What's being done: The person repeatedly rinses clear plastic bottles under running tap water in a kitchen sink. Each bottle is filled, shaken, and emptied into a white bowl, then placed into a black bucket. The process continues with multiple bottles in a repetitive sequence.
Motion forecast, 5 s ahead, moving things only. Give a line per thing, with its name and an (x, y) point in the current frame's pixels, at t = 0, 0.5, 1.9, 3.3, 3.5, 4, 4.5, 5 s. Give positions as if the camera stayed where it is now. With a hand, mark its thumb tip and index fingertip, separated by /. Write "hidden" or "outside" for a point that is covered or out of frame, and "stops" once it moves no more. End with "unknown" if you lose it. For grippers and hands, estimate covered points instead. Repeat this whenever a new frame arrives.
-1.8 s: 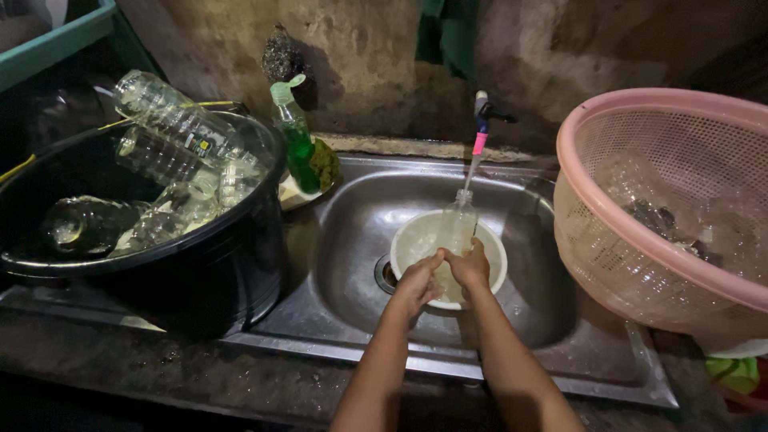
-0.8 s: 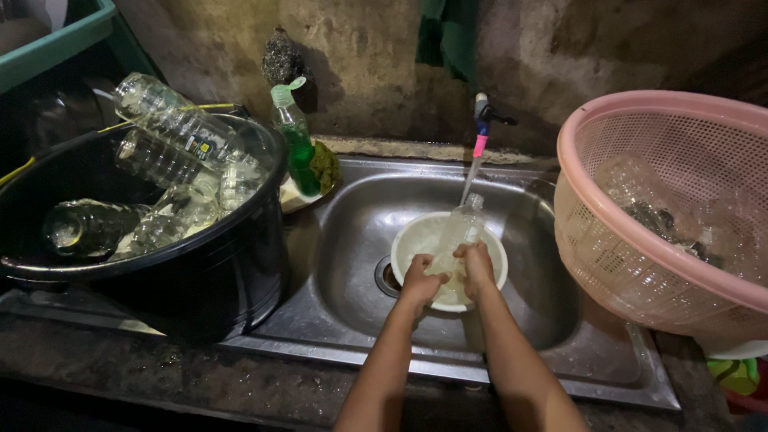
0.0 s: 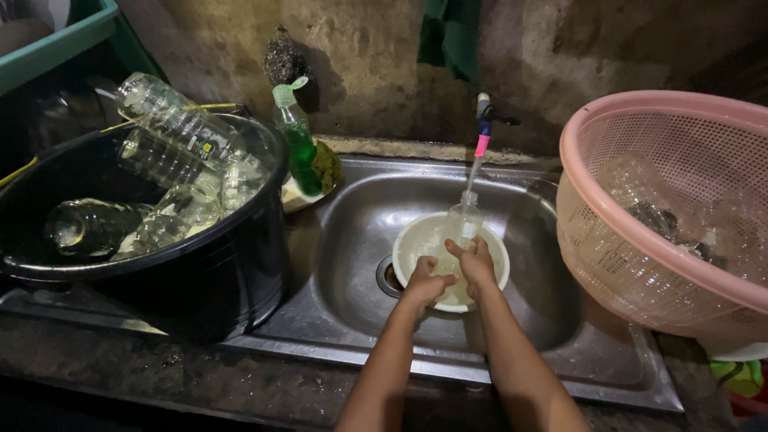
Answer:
clear plastic bottle: (458, 244) (459, 243) (459, 240) (447, 233) (450, 236) (447, 235) (447, 247) (450, 251)
left hand: (458, 277)/(438, 261) (459, 278)/(439, 261) (449, 273)/(437, 261) (379, 244)/(392, 252) (383, 242)/(395, 250) (398, 238)/(408, 244) (405, 243)/(410, 250) (435, 251)/(440, 249)
right hand: (447, 242)/(471, 234) (449, 242)/(465, 232) (447, 243)/(467, 235) (464, 227)/(453, 219) (464, 224)/(445, 222) (477, 222)/(444, 224) (436, 243)/(471, 222) (435, 251)/(479, 221)

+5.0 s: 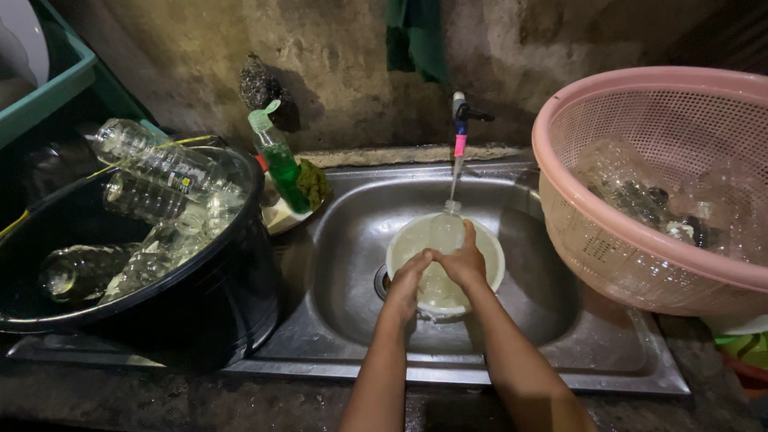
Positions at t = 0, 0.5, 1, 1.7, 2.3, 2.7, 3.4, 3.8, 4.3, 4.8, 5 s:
left hand: (427, 255)/(433, 252) (431, 257)/(439, 255) (433, 258)/(437, 255) (434, 259)/(441, 256) (433, 258)/(440, 258) (432, 259)/(440, 259) (434, 259)/(435, 258) (435, 259)/(439, 260) (436, 257)/(432, 259) (430, 252)/(432, 259) (409, 249)/(416, 253)

